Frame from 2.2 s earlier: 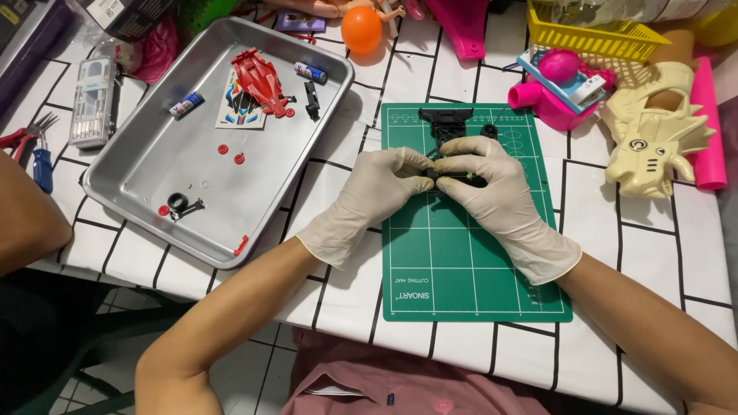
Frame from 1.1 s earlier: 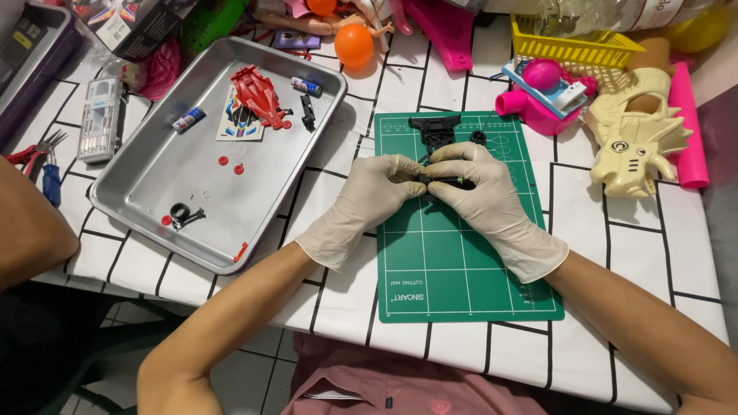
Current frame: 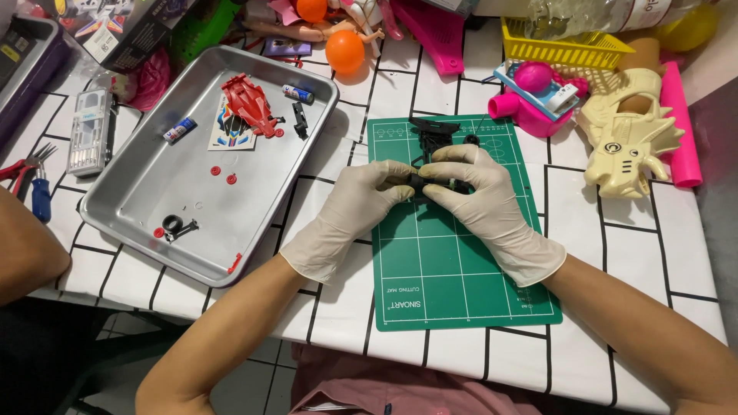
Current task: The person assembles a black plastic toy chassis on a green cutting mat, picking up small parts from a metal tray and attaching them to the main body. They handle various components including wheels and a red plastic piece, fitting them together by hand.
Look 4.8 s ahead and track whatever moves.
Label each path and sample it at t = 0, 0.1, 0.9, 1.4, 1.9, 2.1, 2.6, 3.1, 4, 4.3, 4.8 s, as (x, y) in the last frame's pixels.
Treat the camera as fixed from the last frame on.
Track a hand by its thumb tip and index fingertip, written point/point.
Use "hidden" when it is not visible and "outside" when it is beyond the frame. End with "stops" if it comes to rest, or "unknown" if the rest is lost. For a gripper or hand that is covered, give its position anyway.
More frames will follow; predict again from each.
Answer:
left hand: (412, 192)/(414, 170) (418, 193)/(416, 166) (417, 196)/(416, 175) (417, 201)/(417, 177) (416, 202)/(415, 177) (416, 202)/(415, 178) (414, 200)/(416, 171) (415, 198)/(416, 175) (409, 184)/(408, 164) (402, 177)/(403, 162) (402, 180)/(406, 163)
right hand: (423, 188)/(425, 165) (422, 188)/(424, 166) (416, 189)/(419, 173) (419, 190)/(421, 172) (416, 193)/(417, 179) (415, 194)/(418, 180) (422, 191)/(419, 175) (418, 192)/(418, 176) (449, 168)/(435, 154) (454, 196)/(440, 167) (441, 188)/(437, 170)

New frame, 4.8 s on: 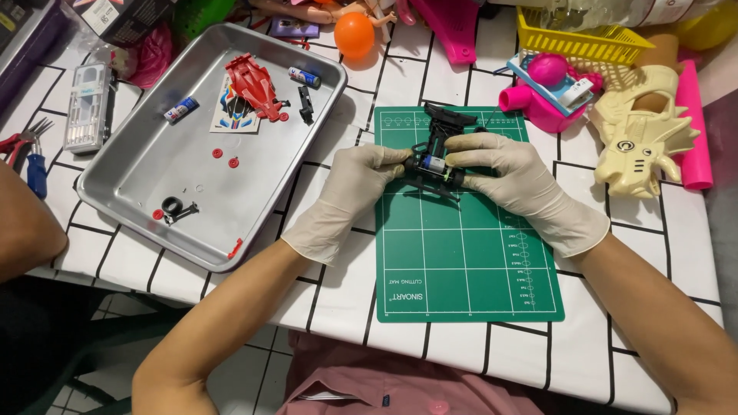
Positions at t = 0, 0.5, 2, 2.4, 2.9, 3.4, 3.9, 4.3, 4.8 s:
black plastic toy car chassis: (439, 149) (440, 149) (436, 151) (433, 157) (434, 158) (434, 157) (435, 150) (434, 152) (417, 141)
left hand: (409, 170)/(413, 153) (410, 171)/(413, 153) (408, 176)/(412, 155) (408, 188)/(411, 172) (410, 189)/(414, 176) (412, 191)/(414, 170) (426, 179)/(416, 167) (421, 177)/(409, 164) (441, 179)/(417, 159)
right hand: (449, 179)/(446, 160) (451, 178)/(450, 161) (447, 178)/(450, 160) (448, 180)/(453, 166) (451, 180)/(458, 173) (456, 180)/(458, 170) (426, 205)/(431, 166) (432, 194)/(437, 162) (441, 177)/(444, 160)

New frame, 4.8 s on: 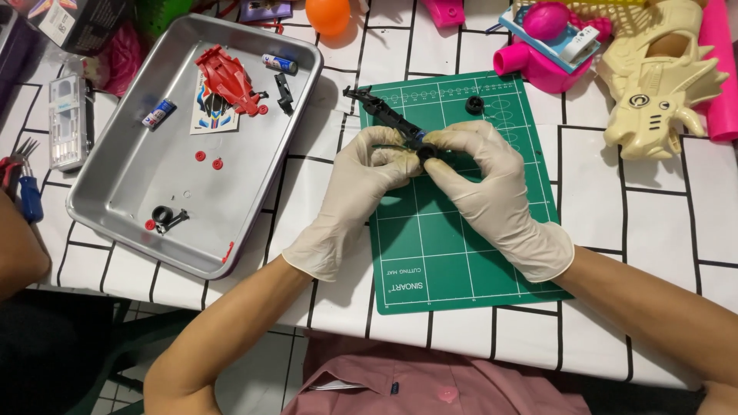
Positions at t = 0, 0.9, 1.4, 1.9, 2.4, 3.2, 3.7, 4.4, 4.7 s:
left hand: (430, 162)/(405, 141) (423, 158)/(406, 139) (427, 156)/(408, 137) (435, 165)/(414, 143) (438, 167)/(421, 147) (428, 149)/(418, 145) (436, 158)/(417, 146) (437, 167)/(414, 152) (438, 173)/(415, 158)
right hand: (429, 160)/(431, 141) (429, 150)/(428, 142) (431, 146)/(429, 139) (433, 146)/(429, 141) (439, 146)/(434, 146) (436, 143)/(433, 145) (440, 140)/(439, 152) (432, 143)/(436, 157) (422, 145)/(432, 158)

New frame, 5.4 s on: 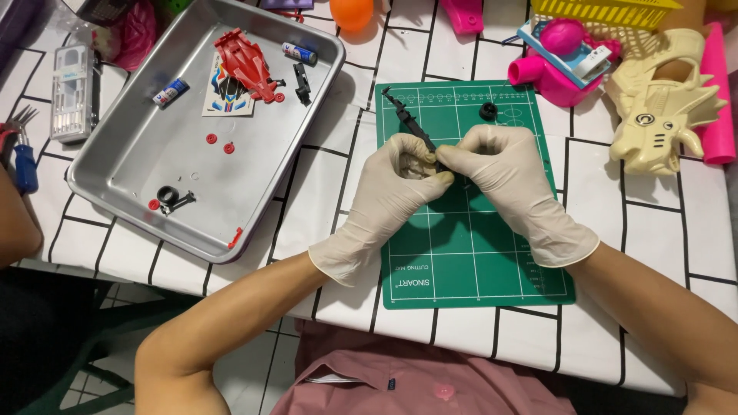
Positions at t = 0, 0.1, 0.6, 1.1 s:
left hand: (457, 175)/(432, 159) (450, 172)/(429, 154) (426, 161)/(406, 135) (421, 156)/(416, 144)
right hand: (435, 147)/(449, 163) (435, 143)/(448, 163) (465, 120)/(454, 137) (448, 151)/(447, 143)

